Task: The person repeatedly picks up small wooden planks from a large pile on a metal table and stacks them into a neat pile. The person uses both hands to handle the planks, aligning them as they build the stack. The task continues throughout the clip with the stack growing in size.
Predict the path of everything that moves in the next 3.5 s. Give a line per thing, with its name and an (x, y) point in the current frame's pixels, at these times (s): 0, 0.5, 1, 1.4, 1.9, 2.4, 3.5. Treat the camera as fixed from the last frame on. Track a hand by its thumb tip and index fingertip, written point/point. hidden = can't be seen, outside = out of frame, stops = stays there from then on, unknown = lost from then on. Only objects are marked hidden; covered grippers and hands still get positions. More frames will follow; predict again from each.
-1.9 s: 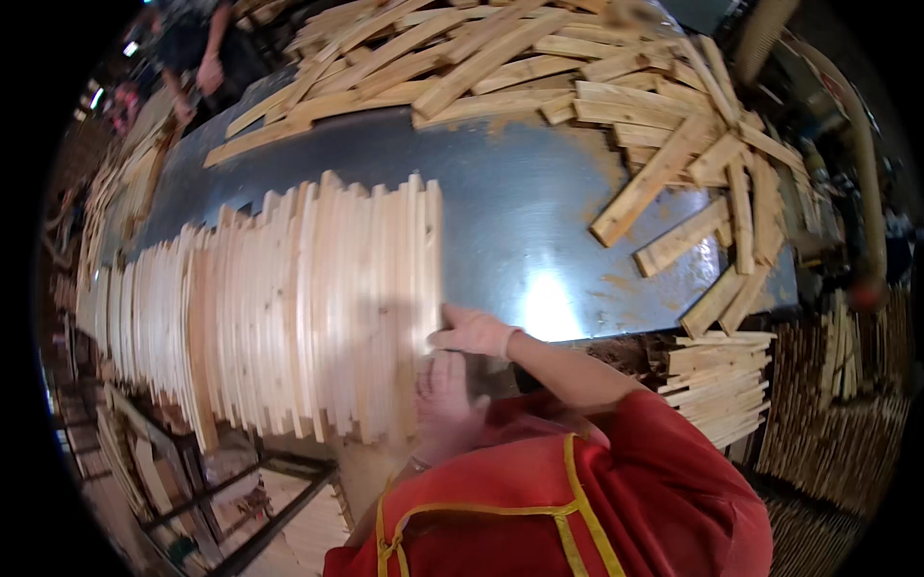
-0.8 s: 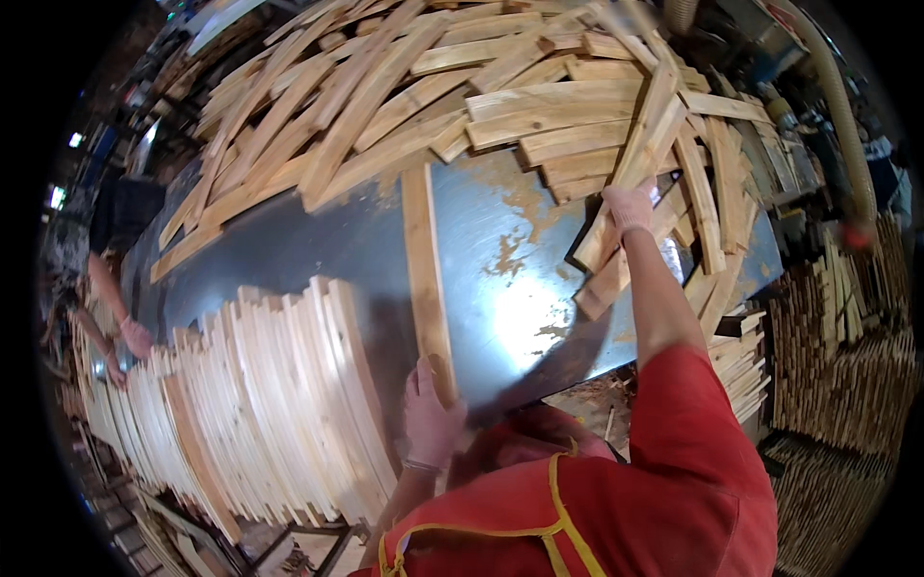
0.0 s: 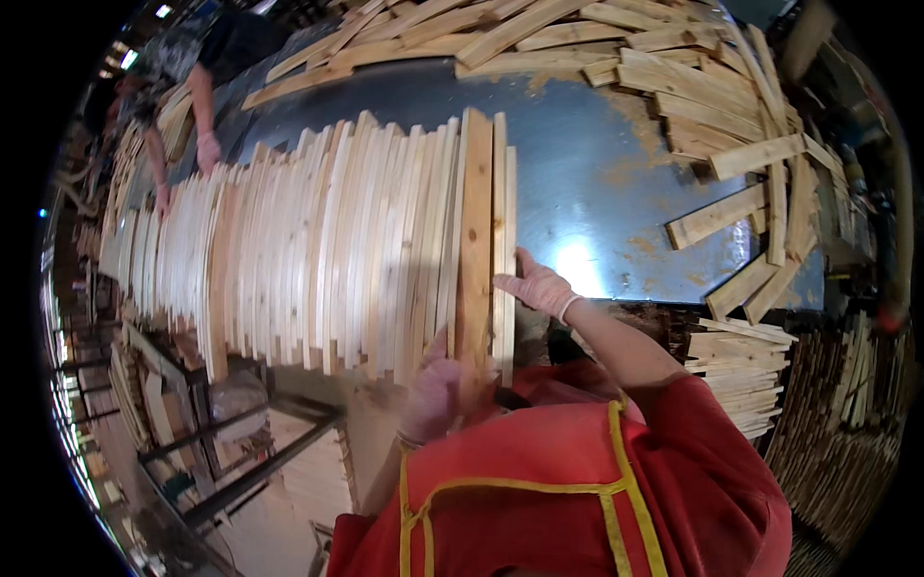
knotty brown wooden plank: (475, 252) (393, 208) (384, 209) (428, 215) outside hidden hidden
pale wooden plank: (500, 245) (461, 235) (461, 235) hidden hidden hidden hidden
pale wooden plank: (510, 260) (479, 257) (479, 257) hidden hidden hidden hidden
pale wooden plank: (756, 156) (746, 160) (586, 221) (492, 235) (509, 207) (509, 207) hidden
tan wooden plank: hidden hidden hidden (802, 136) (802, 136) (736, 149) (521, 210)
pale wooden plank: hidden hidden hidden hidden (728, 162) (690, 186) (496, 218)
left hand: (467, 359)/(476, 324) (387, 282)/(404, 277) (389, 296)/(393, 279) (442, 326)/(446, 313) (527, 325)/(518, 287) (607, 292)/(590, 247) (522, 334)/(520, 295)
right hand: (494, 279)/(520, 252) (693, 166)/(721, 152) (584, 287)/(605, 251) (490, 308)/(493, 289) (712, 64)/(724, 69) (703, 159)/(700, 163) (607, 238)/(614, 211)

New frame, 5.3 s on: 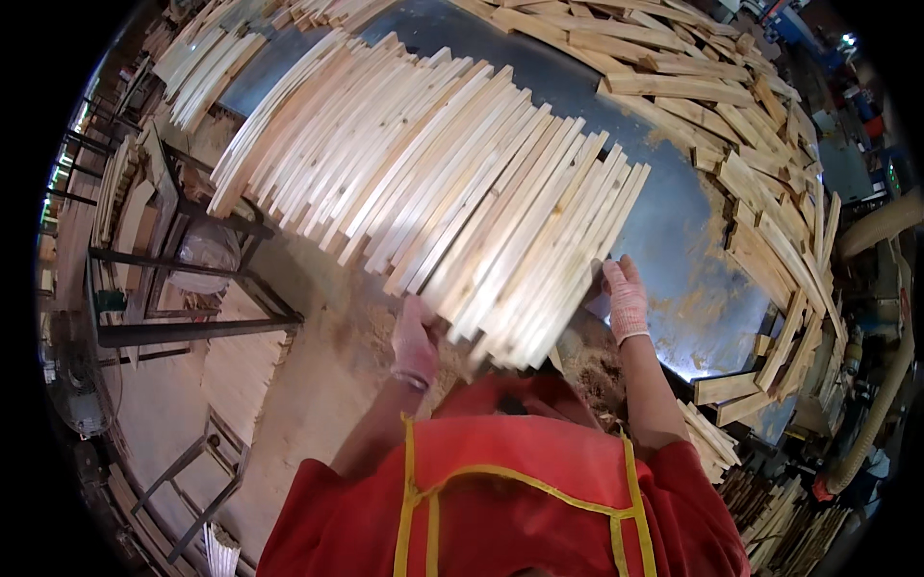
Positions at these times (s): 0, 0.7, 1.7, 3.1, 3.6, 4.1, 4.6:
bundle of pale planks: (552, 257) (570, 270) (538, 234) (557, 252) (446, 185) (442, 211) (397, 207)
left hand: (423, 303)/(432, 303) (575, 231)/(524, 211) (462, 238)/(480, 214) (504, 275)/(480, 243) (331, 169)/(336, 132) (408, 182)/(399, 136) (436, 244)/(441, 213)
right hand: (610, 262)/(622, 255) (633, 226)/(630, 225) (595, 298)/(613, 272) (606, 265)/(606, 256) (451, 165)/(461, 166) (541, 139)/(556, 125) (608, 198)/(599, 189)

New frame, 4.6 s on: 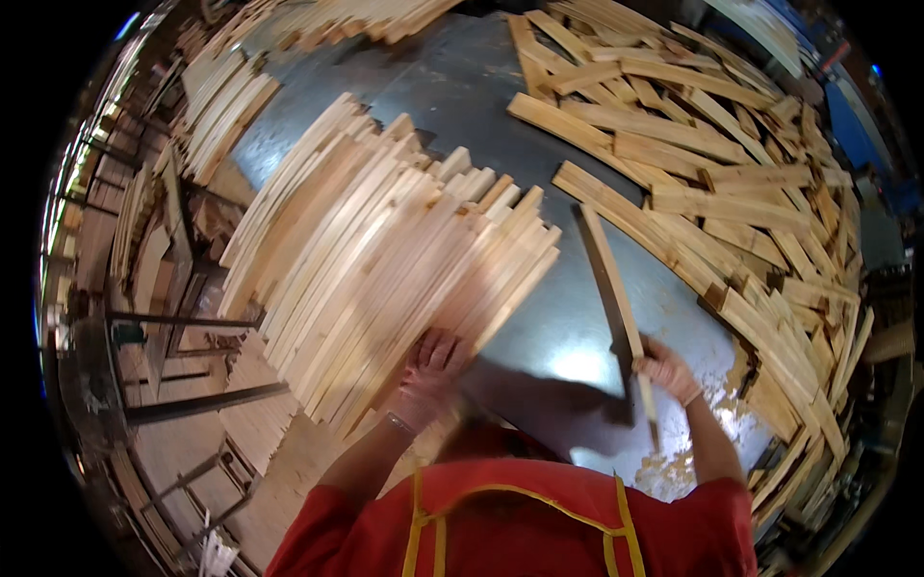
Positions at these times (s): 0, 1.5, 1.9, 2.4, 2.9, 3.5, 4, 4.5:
row of aligned planks: (368, 260) (308, 196) (276, 154) stops
pale wooden plank: (618, 310) (456, 238) (366, 182) (347, 172) hidden hidden hidden hidden
tan wooden plank: hidden hidden hidden (658, 261) (498, 280) (392, 205) (330, 184) (328, 189)
tan wooden plank: hidden hidden hidden (634, 215) (629, 218) (408, 208) (342, 190) (337, 197)
cracked wooden plank: hidden hidden hidden hidden (720, 294) (507, 194) (500, 185) (440, 204)
left hand: (453, 371)/(459, 344) (415, 328)/(426, 303) (313, 255)/(322, 222) (327, 245)/(331, 210) (441, 301)/(468, 253) (351, 269)/(372, 250) (327, 241)/(318, 200) (400, 258)/(406, 264)
right hand: (633, 364)/(627, 338) (406, 256)/(433, 252) (321, 192)/(354, 194) (586, 236)/(600, 203) (577, 214)/(594, 186) (548, 142)/(535, 153) (571, 138)/(549, 130) (536, 299)/(550, 253)

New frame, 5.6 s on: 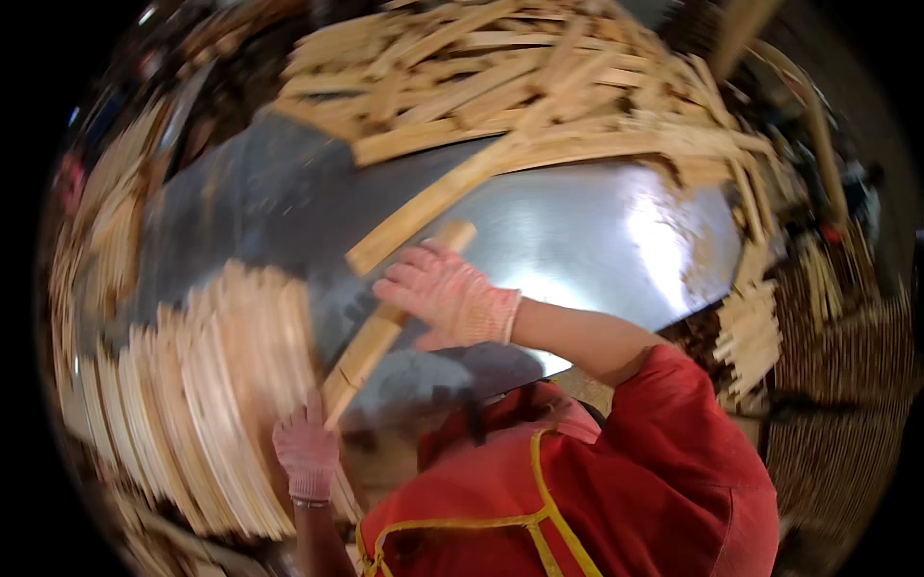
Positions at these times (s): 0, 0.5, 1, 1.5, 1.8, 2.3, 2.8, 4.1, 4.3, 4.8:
cracked wooden plank: (387, 320) (737, 308) (745, 318) (746, 305) (748, 302) hidden hidden hidden hidden hidden
pale wooden plank: (433, 199) (444, 187) (577, 194) (500, 193) (491, 209) (469, 220) (336, 346) (333, 364) hidden hidden
tan wooden plank: hidden hidden hidden hidden hidden (492, 225) (477, 205) (396, 281) (385, 300) (344, 318)
pale wooden plank: hidden hidden hidden hidden hidden (527, 201) (527, 201) (527, 201) (495, 228) (368, 308)
pale wooden plank: hidden hidden hidden hidden hidden (567, 137) (567, 137) (490, 180) (497, 207) (381, 308)
left hand: (326, 421)/(311, 390) (366, 257)/(337, 225) (532, 257)/(498, 267) (460, 256)/(445, 275) (454, 264)/(447, 281) (479, 282)/(472, 291) (364, 433)/(333, 418) (437, 322)/(410, 306) (428, 332)/(411, 318) (403, 366)/(360, 335)
right hand: (413, 336)/(384, 298) (707, 352)/(714, 342) (744, 315)/(742, 327) (739, 295)/(751, 306) (741, 296)/(753, 298) (733, 308)/(732, 306) (572, 267)/(572, 226) (559, 222)/(549, 185) (531, 269)/(533, 228) (550, 245)/(548, 233)

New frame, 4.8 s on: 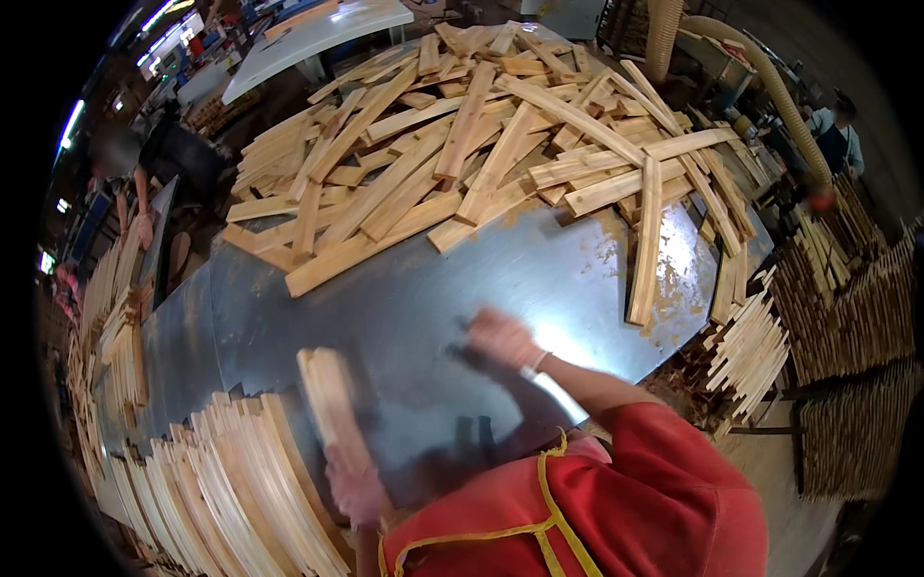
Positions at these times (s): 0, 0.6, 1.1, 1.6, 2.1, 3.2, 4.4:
tan wooden plank: (645, 238) (507, 274) (483, 316) (400, 399) (345, 451) hidden hidden
long pale wooden plank: (575, 120) (575, 120) (519, 156) (498, 206) (475, 249) (434, 322) (329, 470)
knotty wooden plank: hidden hidden (591, 164) (572, 200) (573, 190) (473, 316) (334, 457)
tan wooden plank: hidden hidden (608, 184) (600, 194) (600, 194) (505, 326) (354, 441)
pale wooden plank: hidden hidden hidden (671, 227) (671, 227) (671, 227) (539, 263)
left hand: (369, 469)/(328, 446) (470, 380)/(427, 349) (466, 413)/(437, 382) (416, 476)/(406, 462) (385, 468)/(342, 448) (460, 424)/(439, 399) (404, 513)/(359, 506)
right hand: (477, 343)/(479, 326) (550, 235)/(556, 219) (527, 241)/(533, 224) (486, 292)/(502, 262) (548, 277)/(564, 252) (489, 329)/(497, 309) (549, 267)/(562, 242)

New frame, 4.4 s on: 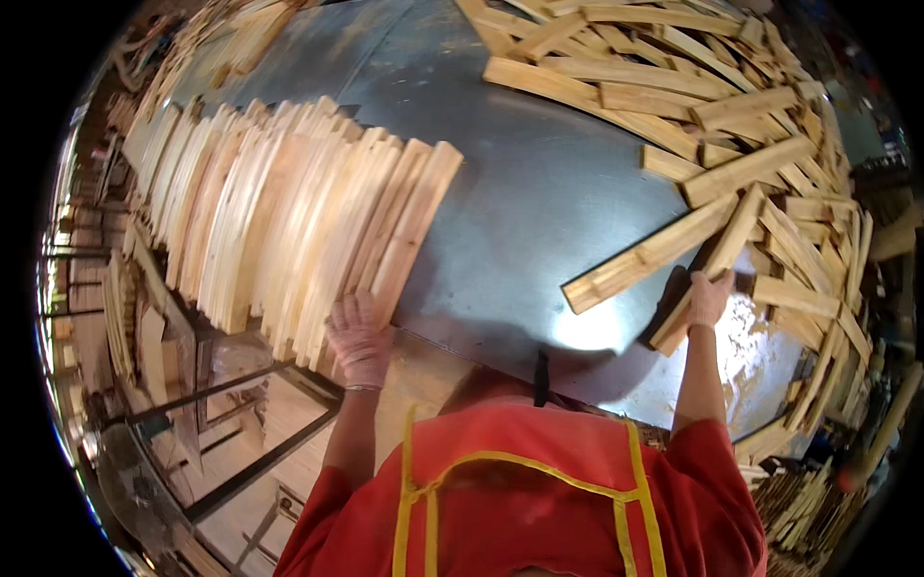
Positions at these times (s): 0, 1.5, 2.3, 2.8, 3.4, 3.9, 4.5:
knotty wooden plank: (650, 252) (389, 246) (366, 236) hidden hidden hidden hidden
pale wooden plank: (713, 267) (332, 264) (395, 236) hidden hidden hidden hidden
dark-streaked wooden plank: (794, 297) (794, 297) (794, 297) (666, 240) (525, 215) (428, 212) (804, 86)
pale wooden plank: hidden (608, 333) (645, 333) (732, 301) (568, 274) (407, 228) (389, 241)
left hand: (390, 329)/(363, 289) (335, 351)/(343, 323) (394, 292)/(384, 252) (581, 278)/(582, 242) (484, 330)/(494, 291) (412, 349)/(383, 296) (575, 363)/(580, 309)
right hand: (700, 275)/(725, 270) (419, 260)/(429, 242) (605, 328)/(622, 289) (702, 336)/(715, 305) (565, 256)/(565, 258) (422, 246)/(413, 247) (814, 191)/(814, 184)

